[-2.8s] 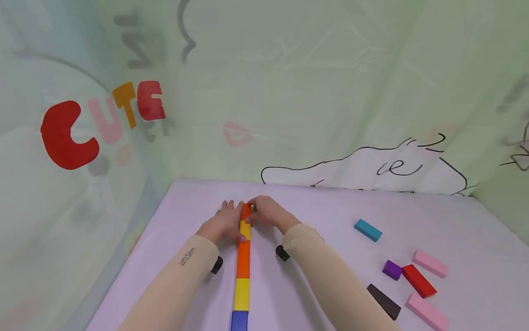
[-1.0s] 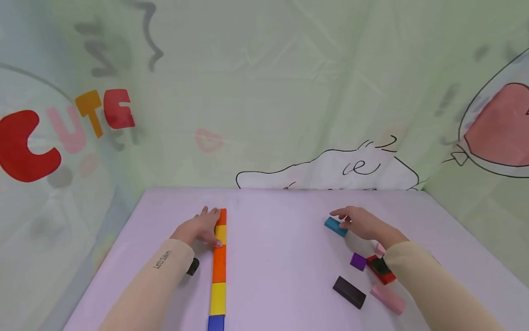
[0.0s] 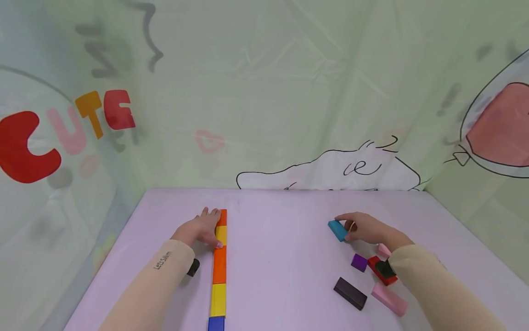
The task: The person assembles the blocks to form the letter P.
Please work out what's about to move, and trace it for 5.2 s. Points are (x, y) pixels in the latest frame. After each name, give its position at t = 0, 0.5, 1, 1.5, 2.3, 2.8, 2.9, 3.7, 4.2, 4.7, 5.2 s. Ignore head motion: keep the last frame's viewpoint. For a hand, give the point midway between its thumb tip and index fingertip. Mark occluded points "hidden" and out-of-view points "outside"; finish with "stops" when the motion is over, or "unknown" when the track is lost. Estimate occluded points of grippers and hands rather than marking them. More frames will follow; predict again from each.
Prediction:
teal block: (337, 230) (336, 231) (329, 237) (323, 237) (279, 229) (260, 222) (257, 222) (242, 219) (238, 219) (238, 218) (238, 215)
right hand: (352, 229) (351, 231) (345, 235) (343, 234) (299, 229) (281, 222) (278, 221) (262, 218) (258, 219) stops

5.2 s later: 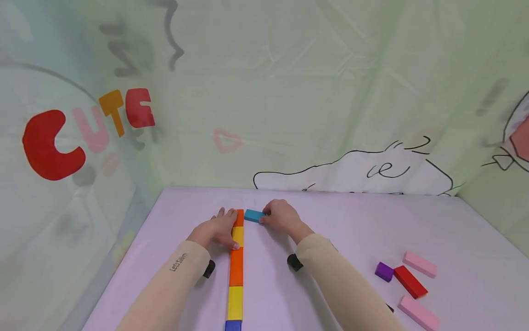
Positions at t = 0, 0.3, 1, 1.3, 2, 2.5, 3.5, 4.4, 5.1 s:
right hand: (274, 218) (274, 217) (273, 217) (273, 217) (273, 217) (273, 217) (275, 215) (273, 215) (287, 215)

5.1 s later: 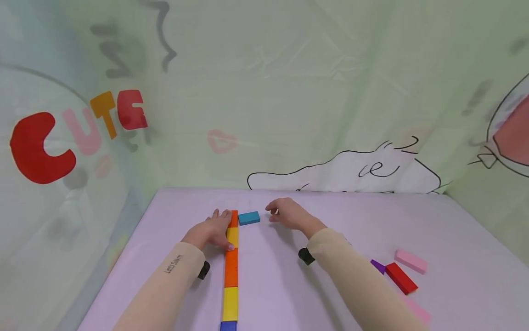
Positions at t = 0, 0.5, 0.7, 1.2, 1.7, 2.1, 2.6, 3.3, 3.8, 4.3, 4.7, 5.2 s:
red block: (401, 278) (401, 278) (401, 278) (401, 278) (401, 278) (401, 277) (382, 258) (344, 244) (311, 237) (293, 229) (280, 224) (273, 220)
right hand: (281, 216) (313, 220) (332, 225) (394, 258) (419, 290) (422, 291) (407, 268) (366, 249) (334, 240) (314, 233) (301, 228) (294, 224)

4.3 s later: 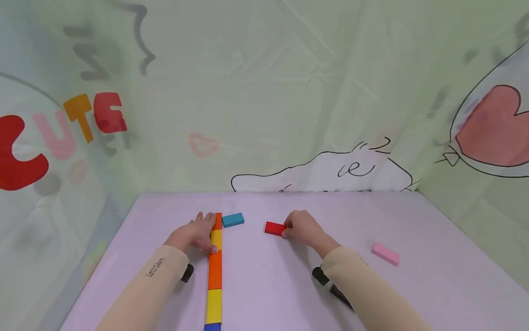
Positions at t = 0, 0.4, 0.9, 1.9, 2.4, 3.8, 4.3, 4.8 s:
red block: (276, 229) (263, 224) (257, 221) stops
right hand: (296, 231) (284, 227) (277, 224) (275, 222) stops

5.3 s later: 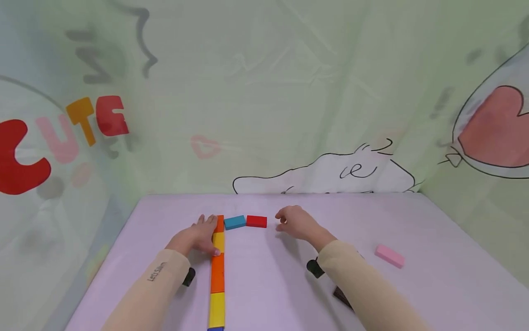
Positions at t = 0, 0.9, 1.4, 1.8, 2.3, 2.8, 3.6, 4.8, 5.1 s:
dark brown block: (341, 297) (341, 297) (341, 297) (350, 300) (347, 297) (327, 280) (297, 247) (278, 229) (276, 228)
right hand: (289, 225) (364, 286) (366, 294) (364, 295) (362, 294) (343, 277) (313, 246) (293, 228) (291, 228)

